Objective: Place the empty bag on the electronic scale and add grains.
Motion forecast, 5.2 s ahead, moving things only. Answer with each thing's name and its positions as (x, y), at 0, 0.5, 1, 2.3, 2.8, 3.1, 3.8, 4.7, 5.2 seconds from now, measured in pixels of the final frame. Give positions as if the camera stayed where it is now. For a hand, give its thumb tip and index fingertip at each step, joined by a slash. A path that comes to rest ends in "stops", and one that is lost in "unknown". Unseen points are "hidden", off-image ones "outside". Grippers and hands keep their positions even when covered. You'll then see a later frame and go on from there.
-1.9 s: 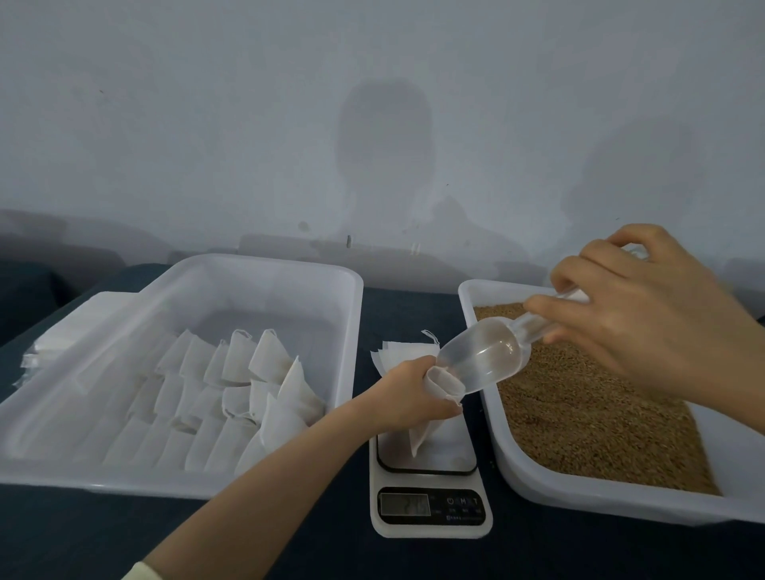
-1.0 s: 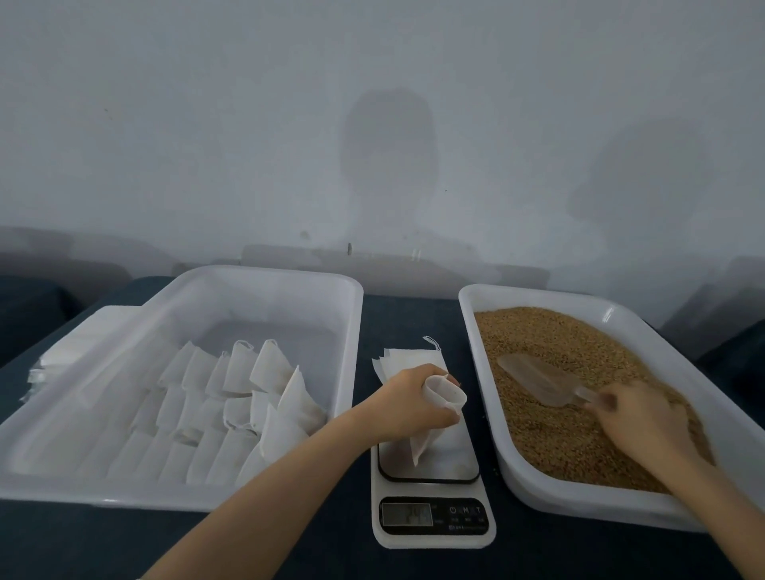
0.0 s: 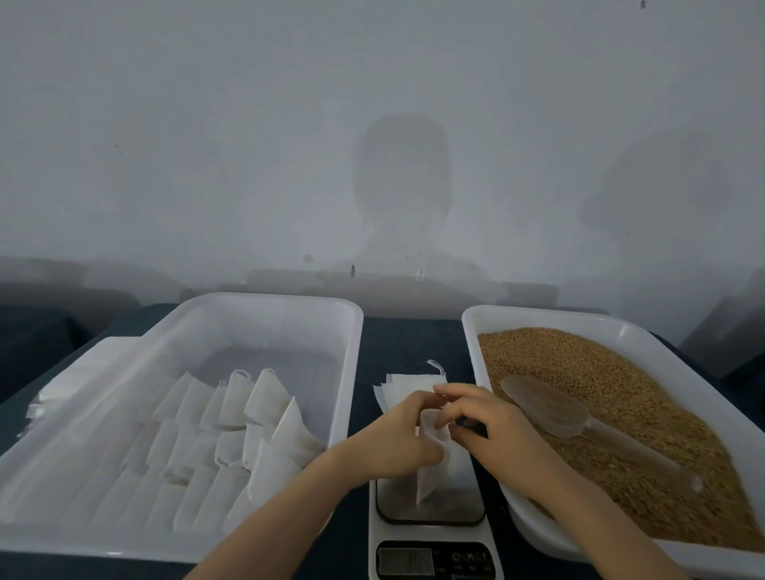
white drawstring filter bag: (432, 456) (436, 434) (432, 441) (430, 442) (429, 441) (428, 442) (430, 451) (308, 395) (299, 398)
left hand: (443, 450)/(448, 393) (425, 395)/(432, 396) (421, 406)/(422, 405) (411, 375)/(417, 397) (411, 375)/(417, 397) (412, 376)/(416, 399) (448, 444)/(442, 422) (296, 385)/(287, 395) (305, 337)/(300, 326)
right hand: (446, 428)/(434, 429) (461, 402)/(459, 383) (462, 410)/(450, 395) (459, 407)/(450, 399) (458, 407)/(449, 399) (459, 407)/(449, 400) (443, 425)/(435, 423) (486, 376)/(473, 378) (512, 366)/(496, 366)

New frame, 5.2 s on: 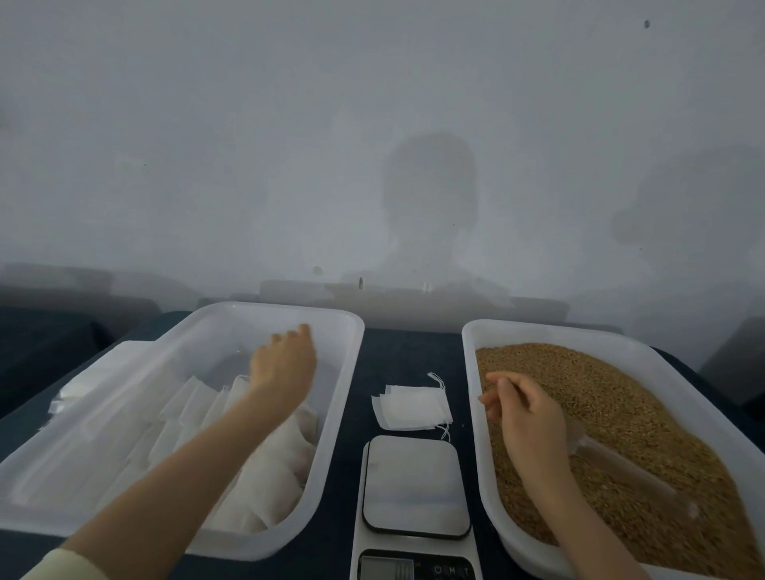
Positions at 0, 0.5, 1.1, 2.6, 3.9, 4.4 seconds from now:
white drawstring filter bag: (414, 407) (417, 400) (416, 353) (410, 430) (419, 422) (418, 440)
left hand: (303, 346)/(300, 335) (406, 427)/(409, 417) (411, 363)/(412, 353) (432, 433)/(430, 439) (442, 442)/(430, 423) (446, 463)/(448, 401)
right hand: (499, 380)/(484, 379) (503, 379)/(487, 378) (494, 379)/(482, 374) (415, 427)/(422, 428) (437, 419)/(437, 437) (426, 435)/(423, 439)

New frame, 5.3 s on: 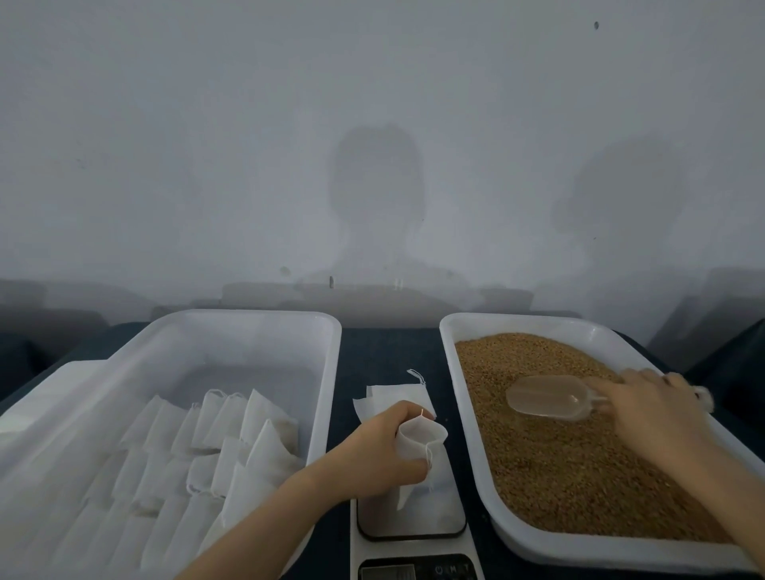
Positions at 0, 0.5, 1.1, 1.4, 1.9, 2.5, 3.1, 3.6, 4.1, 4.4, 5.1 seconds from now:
clear plastic scoop: (580, 398) (551, 412) (582, 420) (570, 412) (517, 409) (491, 406) (469, 396) (458, 394) (580, 385) (575, 434) (575, 440)
right hand: (601, 402)/(569, 368) (564, 425)/(547, 401) (614, 448)/(596, 414) (611, 440)/(578, 404) (543, 412)/(511, 391) (510, 396)/(484, 384) (496, 366)/(461, 368) (524, 355)/(476, 364) (605, 377)/(560, 353) (587, 429)/(554, 404) (612, 464)/(586, 431)

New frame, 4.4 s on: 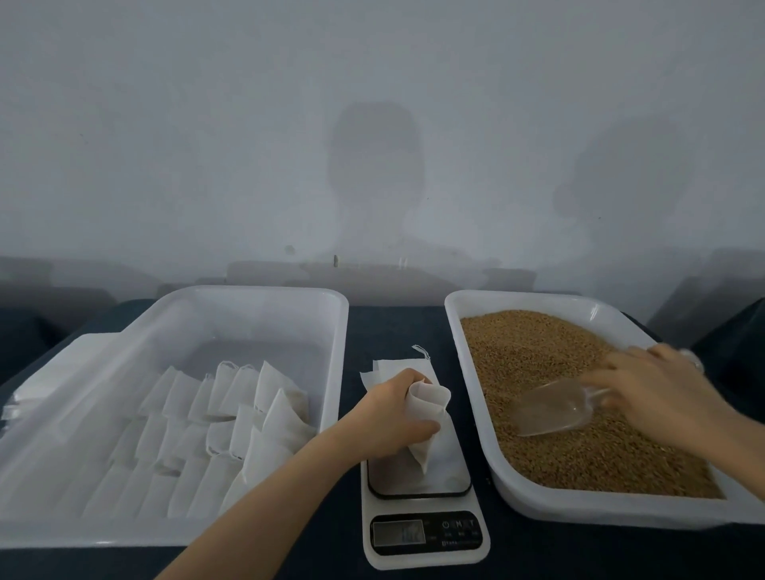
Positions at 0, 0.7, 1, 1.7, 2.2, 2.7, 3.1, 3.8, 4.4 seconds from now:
clear plastic scoop: (576, 402) (576, 407) (586, 394) (498, 360) (487, 357) (467, 352) (485, 336) (547, 388) (557, 395)
left hand: (438, 421)/(432, 384) (439, 422)/(431, 383) (440, 422)/(432, 384) (442, 418)/(435, 380) (447, 410)/(437, 376) (446, 410)/(435, 377) (446, 409)/(434, 378) (438, 408)/(435, 380) (413, 393)/(420, 378)
right hand: (588, 397)/(557, 375) (611, 430)/(587, 399) (624, 412)/(601, 380) (531, 356)/(509, 343) (514, 339)/(485, 323) (525, 318)/(482, 322) (554, 319)/(509, 304) (566, 400)/(567, 388) (422, 407)/(422, 395)

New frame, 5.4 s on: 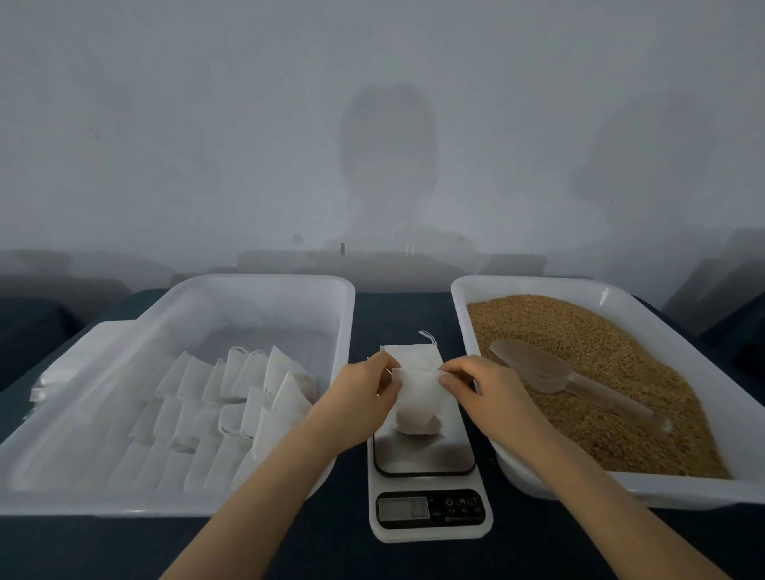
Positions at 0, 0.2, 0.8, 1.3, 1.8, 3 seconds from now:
white drawstring filter bag: (417, 402) (418, 402) (417, 402) (416, 402) (417, 406) (306, 367)
left hand: (399, 373)/(400, 370) (397, 371)/(401, 368) (394, 373)/(399, 366) (395, 375)/(400, 365) (427, 404)/(415, 368) (305, 355)/(285, 349)
right hand: (441, 376)/(436, 367) (445, 373)/(437, 369) (446, 370)/(437, 367) (443, 377)/(436, 369) (436, 385)/(431, 383) (470, 353)/(454, 347)

